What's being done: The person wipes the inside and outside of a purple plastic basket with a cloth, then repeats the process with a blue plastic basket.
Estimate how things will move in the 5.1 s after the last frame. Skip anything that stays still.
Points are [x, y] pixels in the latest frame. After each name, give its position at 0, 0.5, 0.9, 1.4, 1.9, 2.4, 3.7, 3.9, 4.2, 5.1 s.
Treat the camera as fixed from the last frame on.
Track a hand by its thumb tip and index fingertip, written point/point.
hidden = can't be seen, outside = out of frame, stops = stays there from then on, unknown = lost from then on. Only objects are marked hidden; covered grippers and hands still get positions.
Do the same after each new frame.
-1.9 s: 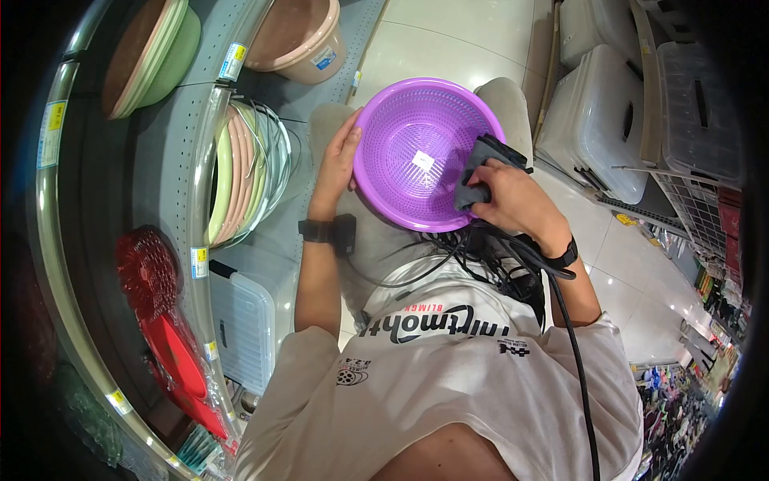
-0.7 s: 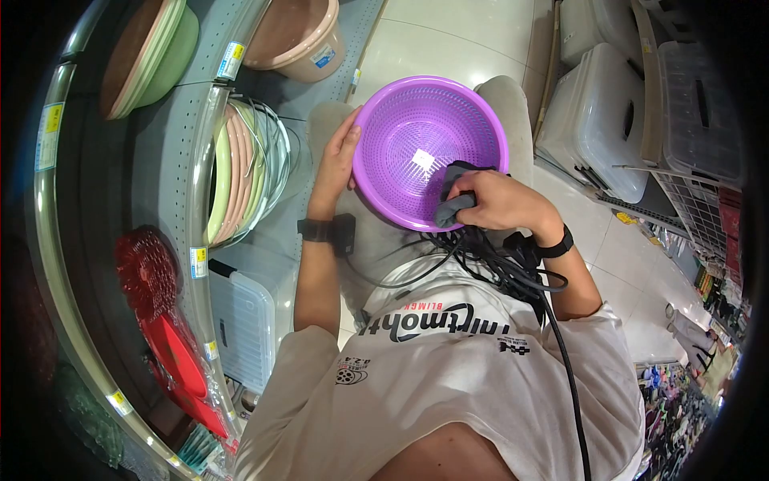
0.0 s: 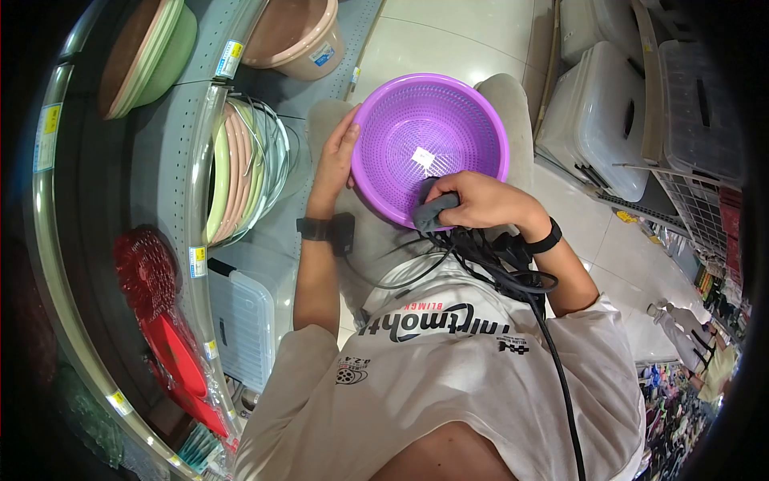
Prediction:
dark grey cloth: [435, 206] [417, 200] [423, 143] [383, 146] [418, 198] [446, 186] [428, 195] [430, 195] [413, 197] [415, 93]
right hand: [445, 219]/[433, 210] [427, 209]/[410, 198] [426, 150]/[419, 132] [386, 150]/[379, 135] [424, 201]/[410, 192] [452, 186]/[439, 178] [435, 204]/[427, 190] [437, 203]/[431, 188] [414, 199]/[409, 186] [423, 82]/[423, 76]

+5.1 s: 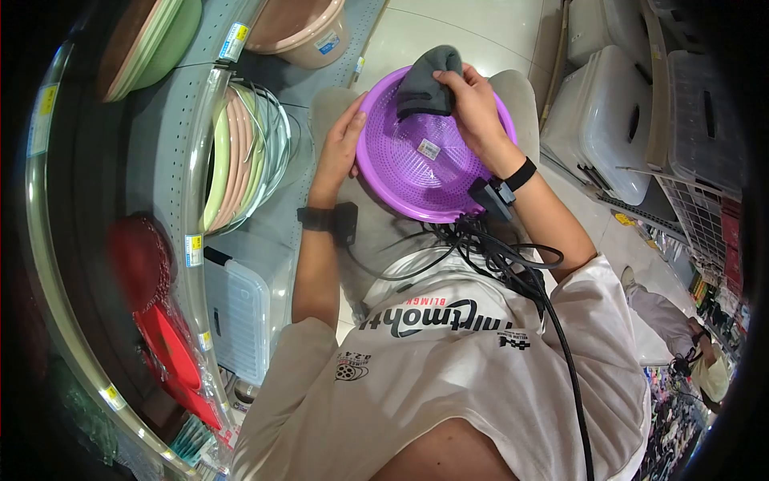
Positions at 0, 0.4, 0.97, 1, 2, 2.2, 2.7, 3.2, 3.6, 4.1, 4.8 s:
dark grey cloth: [427, 84] [407, 66] [410, 86] [410, 87] [446, 125] [448, 162] [462, 167] stops
right hand: [435, 73]/[435, 67] [413, 103]/[404, 80] [414, 121]/[403, 110] [415, 123]/[404, 111] [440, 157]/[443, 144] [450, 186]/[451, 173] [430, 168]/[436, 153] [449, 438]/[500, 404] [500, 445]/[484, 430] [454, 434]/[469, 411] [483, 432]/[527, 436]

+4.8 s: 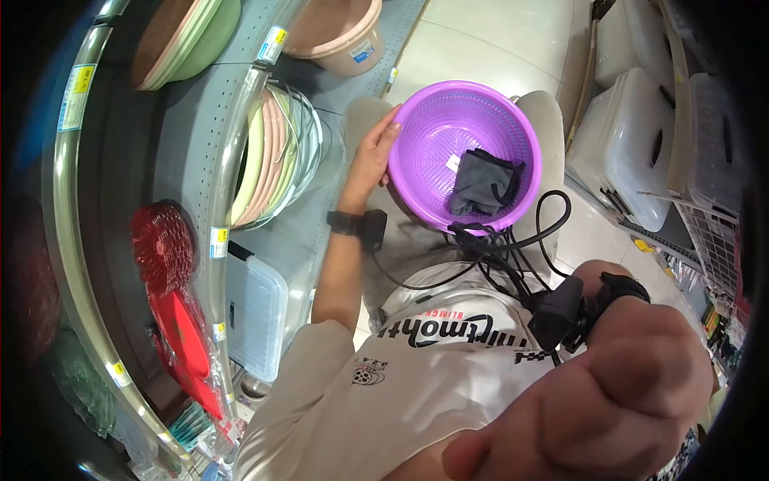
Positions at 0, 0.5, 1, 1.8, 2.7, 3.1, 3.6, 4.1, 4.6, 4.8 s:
dark grey cloth: [484, 183] [484, 183] [484, 183] [484, 183] [482, 184] [470, 186] [443, 192] [440, 96] [437, 88] [460, 87]
right hand: [489, 432]/[530, 436] [461, 404]/[497, 406] [471, 392]/[509, 398] [491, 370]/[529, 380] [491, 179]/[493, 160] [481, 210]/[481, 185] [435, 197]/[436, 183] [436, 106]/[441, 85] [453, 111]/[446, 103] [476, 109]/[470, 99]

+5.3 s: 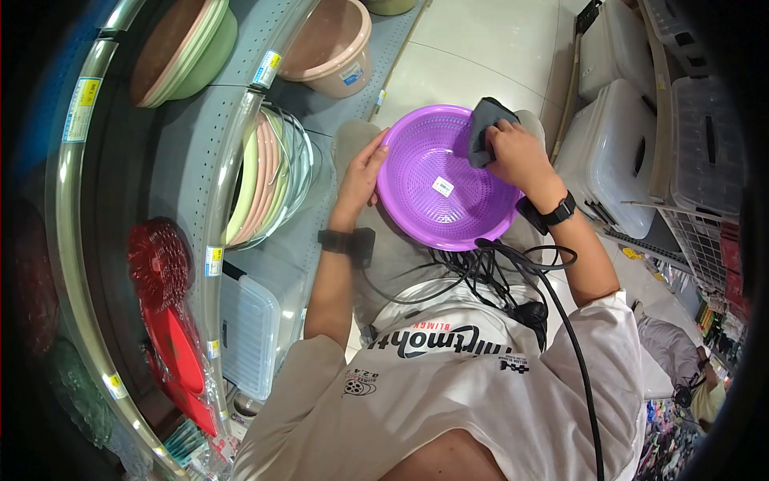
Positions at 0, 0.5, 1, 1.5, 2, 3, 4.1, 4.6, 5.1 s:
purple plastic basket: [449, 178] [449, 179] [449, 181] [450, 180] [449, 182] [439, 180] [429, 184] [430, 191] [438, 190]
dark grey cloth: [487, 130] [499, 181] [480, 206] [526, 141] [531, 130] [489, 107] [488, 119] [494, 138] [500, 142]
left hand: [387, 147]/[390, 134] [386, 152]/[381, 135] [390, 177]/[376, 151] [387, 176]/[369, 159] [384, 186]/[364, 177] [376, 198]/[355, 192] [361, 190]/[341, 189] [359, 183]/[340, 183] [377, 172]/[367, 156]
right hand: [495, 160]/[494, 145] [502, 217]/[504, 199] [502, 205]/[484, 187] [552, 142]/[533, 125] [555, 131]/[541, 115] [496, 116]/[490, 115] [490, 132]/[477, 121] [492, 145]/[476, 133] [502, 149]/[481, 134]

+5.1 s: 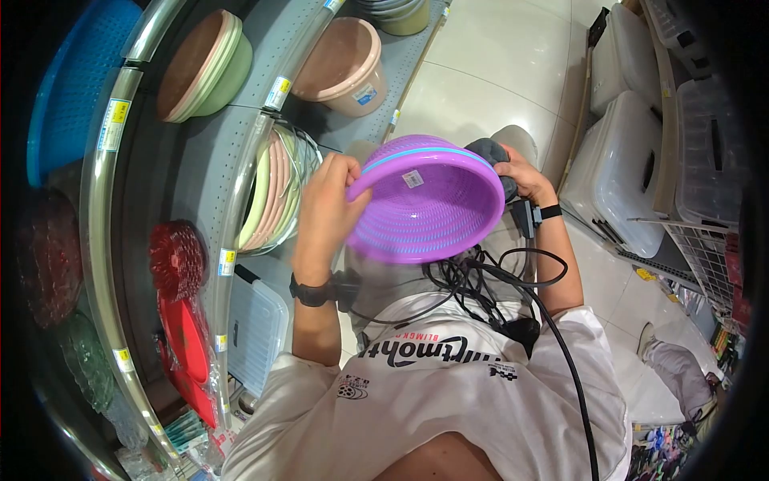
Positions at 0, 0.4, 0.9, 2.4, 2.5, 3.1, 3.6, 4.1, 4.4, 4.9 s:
purple plastic basket: [424, 207] [429, 209] [441, 220] [446, 230] [446, 229] [436, 226] [295, 150] [224, 154] [201, 171] [192, 177]
dark grey cloth: [491, 160] [490, 153] [469, 156] [462, 166] [460, 163] [478, 133] [496, 136] stops
blue plastic basket: [424, 192] [430, 195] [438, 195] [434, 206] [434, 205] [436, 180] [445, 196] stops
left hand: [364, 190]/[354, 175] [380, 193]/[368, 182] [389, 206]/[380, 196] [406, 218]/[395, 211] [405, 221]/[396, 213] [371, 261]/[364, 243] [233, 196]/[222, 191] [203, 214]/[203, 221] [193, 231]/[198, 235] [180, 230]/[182, 235]
right hand: [490, 167]/[474, 153] [487, 156]/[477, 144] [466, 191]/[480, 160] [461, 202]/[473, 171] [462, 196]/[469, 168] [466, 148]/[472, 140] [484, 137]/[479, 137] [486, 137]/[481, 136] [489, 135]/[487, 137] [493, 134]/[493, 134]

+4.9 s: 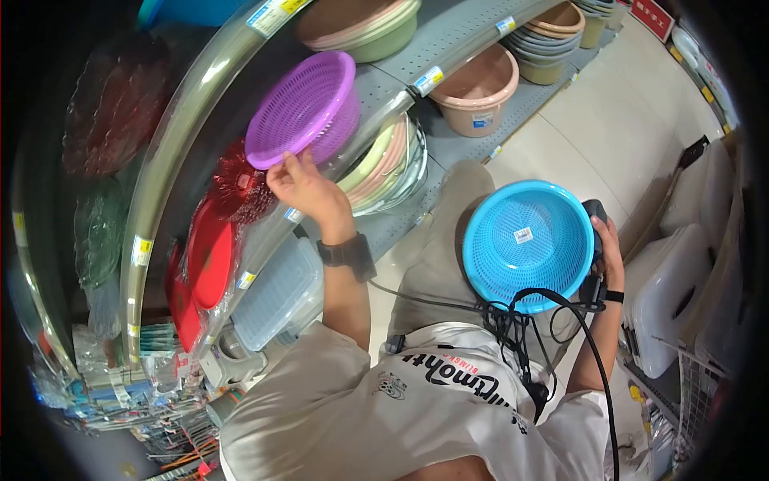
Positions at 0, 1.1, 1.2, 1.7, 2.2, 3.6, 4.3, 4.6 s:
dark grey cloth: [595, 218] [594, 218] [594, 215] [599, 223] [629, 234] [550, 222] [540, 215] [538, 227]
left hand: [284, 155]/[281, 160] [308, 136]/[299, 135] [321, 138]/[311, 132] [488, 201]/[487, 191] [496, 201]/[499, 176] [495, 201]/[497, 185] [479, 191]/[485, 182] [486, 192]/[493, 184]
right hand: [593, 216]/[589, 215] [591, 216]/[586, 213] [593, 215]/[587, 212] [594, 218]/[588, 215] [607, 227]/[623, 226] [516, 237]/[522, 230] [515, 227]/[525, 217] [522, 233]/[528, 223]

